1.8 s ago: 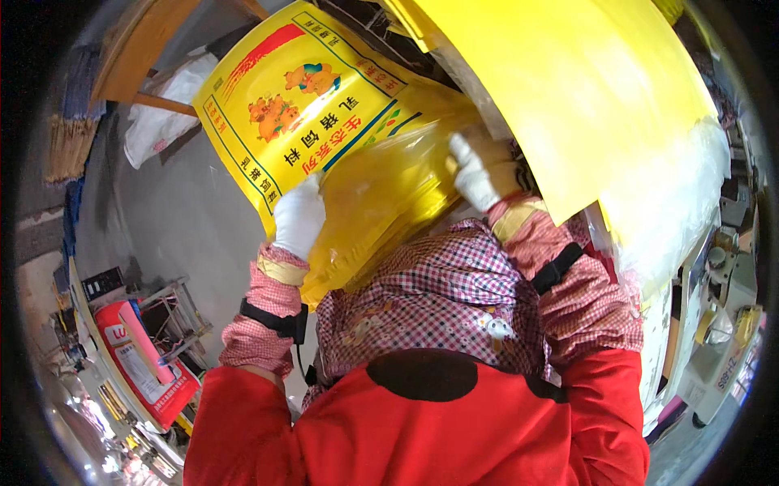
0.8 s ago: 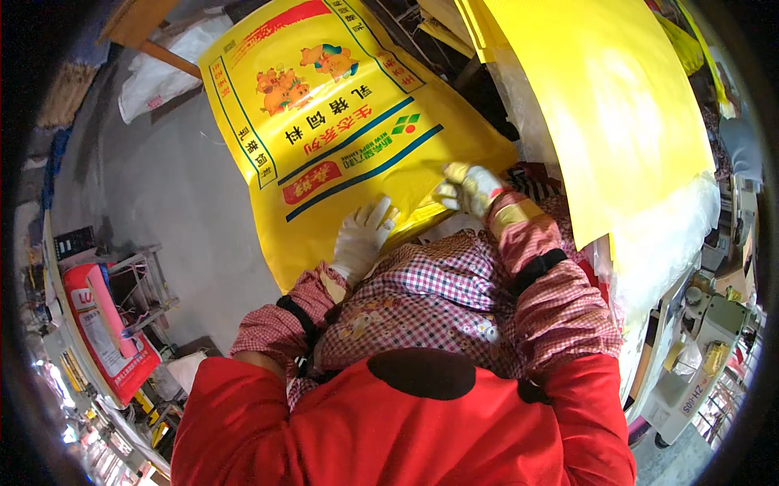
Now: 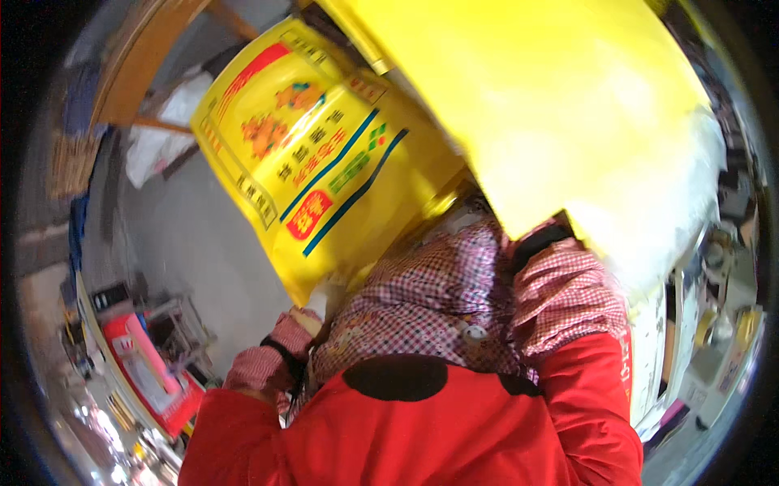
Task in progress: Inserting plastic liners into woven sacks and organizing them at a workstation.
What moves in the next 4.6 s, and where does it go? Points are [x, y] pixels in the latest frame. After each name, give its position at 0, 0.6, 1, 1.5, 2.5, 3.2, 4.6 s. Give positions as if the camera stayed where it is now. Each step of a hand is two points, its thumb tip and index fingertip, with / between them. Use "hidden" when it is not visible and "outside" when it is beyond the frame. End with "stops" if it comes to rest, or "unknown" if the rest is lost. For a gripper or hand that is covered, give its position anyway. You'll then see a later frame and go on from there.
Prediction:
yellow woven sack with pig print: [323, 164] [338, 252] stops
yellow woven sack with pig print: [536, 103] [536, 103] outside outside outside [525, 6] [582, 116]
clear plastic liner: [669, 213] [653, 189] [642, 163] [645, 172] [596, 145] [589, 114] [665, 207]
left hand: [351, 292]/[353, 272] [623, 192]/[619, 163] [628, 131]/[621, 140] [550, 201]/[519, 195] [678, 162]/[677, 153] [695, 56]/[697, 55] unknown
right hand: [461, 129]/[454, 131] [460, 288]/[454, 258] [695, 192]/[684, 166] [609, 132]/[626, 112] [556, 31]/[552, 4] [540, 51]/[532, 26] [669, 321]/[679, 296]

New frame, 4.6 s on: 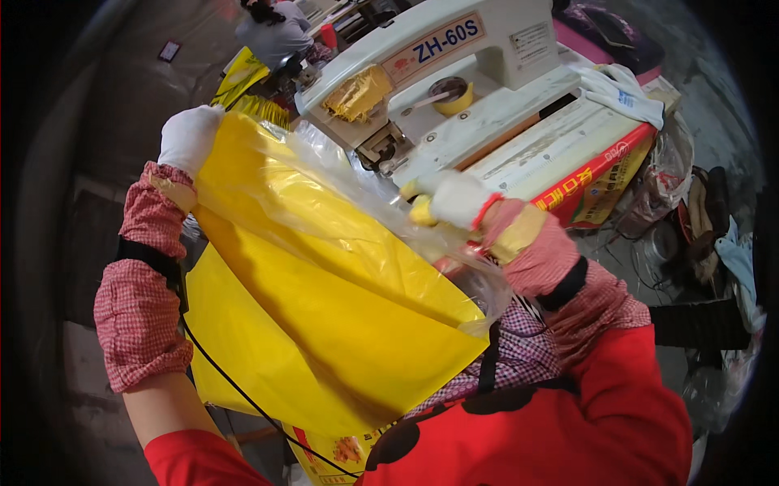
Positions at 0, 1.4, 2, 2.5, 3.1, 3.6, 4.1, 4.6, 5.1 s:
yellow woven sack with pig print: [316, 292] [320, 292] [325, 313] [332, 280] [332, 279] [329, 290] [327, 273] [322, 270] [298, 301]
clear plastic liner: [353, 225] [346, 235] [356, 252] [396, 280] [398, 275] [384, 281] [377, 256] [343, 197] [338, 191]
left hand: [211, 119]/[213, 118] [224, 120]/[221, 116] [262, 136]/[257, 133] [326, 172]/[332, 160] [350, 160]/[353, 157] [350, 168]/[353, 160] [347, 156]/[348, 154] [292, 198]/[294, 183] [331, 427]/[349, 407]
right hand: [410, 223]/[411, 189] [394, 248]/[404, 237] [314, 308]/[317, 305] [460, 288]/[459, 287] [493, 288]/[477, 264] [493, 321]/[487, 279] [457, 313]/[467, 275] [396, 201]/[390, 190] [397, 196]/[392, 193]

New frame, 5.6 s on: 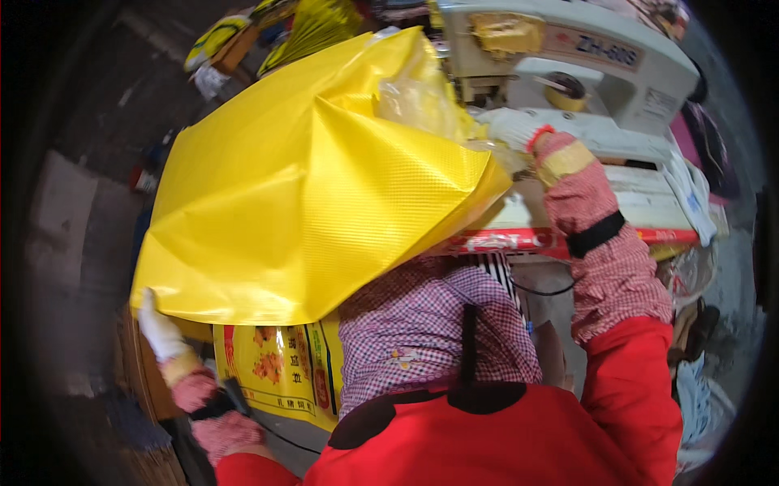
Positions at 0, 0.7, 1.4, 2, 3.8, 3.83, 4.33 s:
yellow woven sack with pig print: [298, 188] [285, 183] [381, 144] [366, 209] [353, 213] stops
clear plastic liner: [420, 103] [417, 161] [410, 174] hidden hidden hidden hidden
left hand: [150, 284]/[159, 274] [167, 284]/[175, 283] [418, 302]/[385, 237] [456, 186]/[465, 162] [433, 413]/[438, 391] [431, 413]/[437, 391] [434, 443]/[454, 424]
right hand: [474, 137]/[470, 130] [452, 147]/[451, 139] [454, 150]/[436, 144] [453, 150]/[447, 144] [468, 191]/[490, 165] [458, 193]/[482, 164] [458, 208]/[470, 180]

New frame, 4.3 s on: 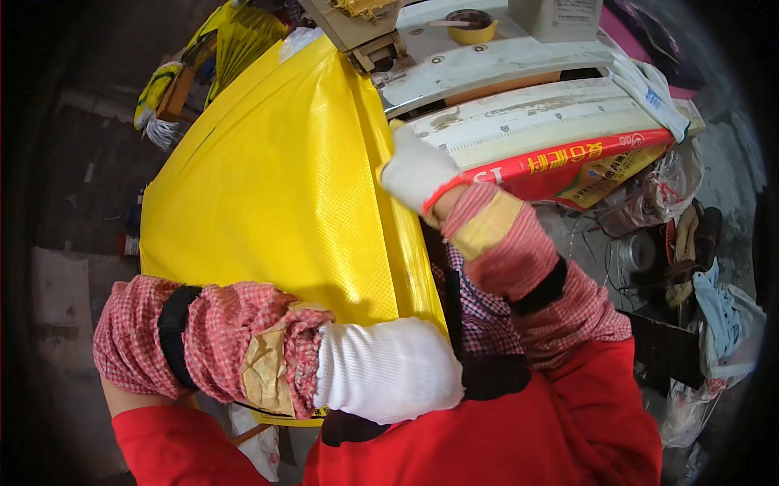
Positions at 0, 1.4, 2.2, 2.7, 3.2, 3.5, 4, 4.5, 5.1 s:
yellow woven sack with pig print: [280, 207] [276, 162] [276, 185] [276, 177] [241, 141] [258, 145] [265, 149] [260, 155] [249, 172]
clear plastic liner: hidden [348, 175] [353, 185] [351, 179] [324, 112] [341, 124] [366, 143] [358, 126] [356, 143]
left hand: [417, 411]/[435, 388] [412, 373]/[400, 352] [400, 349]/[391, 306] [400, 359]/[391, 342] [355, 248]/[347, 230] [400, 279]/[404, 256] [367, 203]/[350, 192] [370, 181]/[364, 134] [389, 254]/[388, 193]
right hand: [391, 170]/[400, 141] [387, 317]/[382, 306] [397, 163]/[403, 145] [406, 211]/[408, 194] [371, 128]/[373, 125] [379, 139]/[377, 126] [401, 163]/[406, 145] [401, 177]/[409, 164] [385, 173]/[388, 172]

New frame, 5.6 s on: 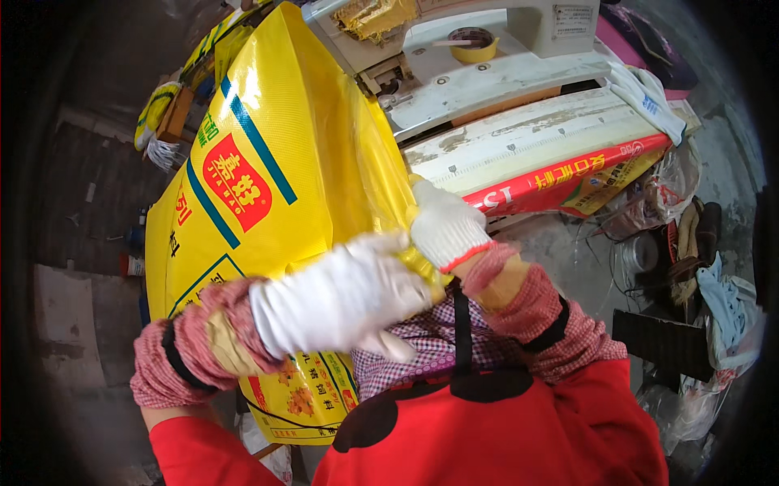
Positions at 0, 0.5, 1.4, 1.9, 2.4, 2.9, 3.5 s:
yellow woven sack with pig print: [262, 194] [262, 178] [292, 194] [293, 205] [292, 212] [289, 210] [262, 149]
clear plastic liner: [365, 170] [374, 191] [388, 223] [394, 194] [394, 182] [400, 222] hidden
left hand: [401, 338]/[425, 277] [350, 334]/[349, 324] [371, 298]/[365, 292] [418, 251]/[403, 220] [422, 230]/[417, 225] [430, 290]/[418, 293] [377, 160]/[375, 152]
right hand: [417, 210]/[420, 200] [396, 191]/[398, 193] [430, 239]/[433, 226] [424, 269]/[433, 225] [439, 215]/[424, 219] [427, 227]/[421, 240] [384, 136]/[387, 149]

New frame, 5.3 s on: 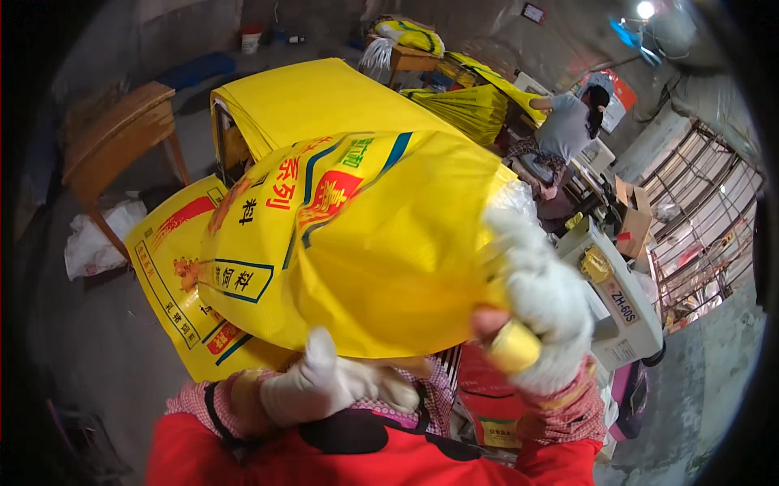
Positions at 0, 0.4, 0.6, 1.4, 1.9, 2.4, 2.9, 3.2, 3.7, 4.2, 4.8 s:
yellow woven sack with pig print: [353, 237] [261, 246] [255, 232] [193, 135] [210, 282] [229, 295] [235, 284] [282, 297] stops
plain yellow woven sack: [323, 107] [323, 107] [323, 107] [323, 107] [323, 107] [323, 107] [323, 107] [323, 107] [323, 107] [379, 148] [363, 167]
clear plastic liner: [517, 200] [517, 200] [517, 200] [517, 200] [517, 200] [517, 200] [517, 200] [517, 200] [570, 253] [576, 230] [519, 256]
left hand: [337, 334]/[411, 334] [106, 291]/[126, 270] [48, 271]/[61, 248] unknown
right hand: [459, 316]/[488, 298] [489, 208]/[507, 179] [497, 216]/[505, 199] [406, 131]/[404, 122] [340, 296]/[343, 297] [333, 302]/[339, 296] [341, 313]/[346, 305] [413, 288]/[421, 261] [456, 278]/[458, 274] [430, 248]/[455, 231] [438, 224]/[440, 223]

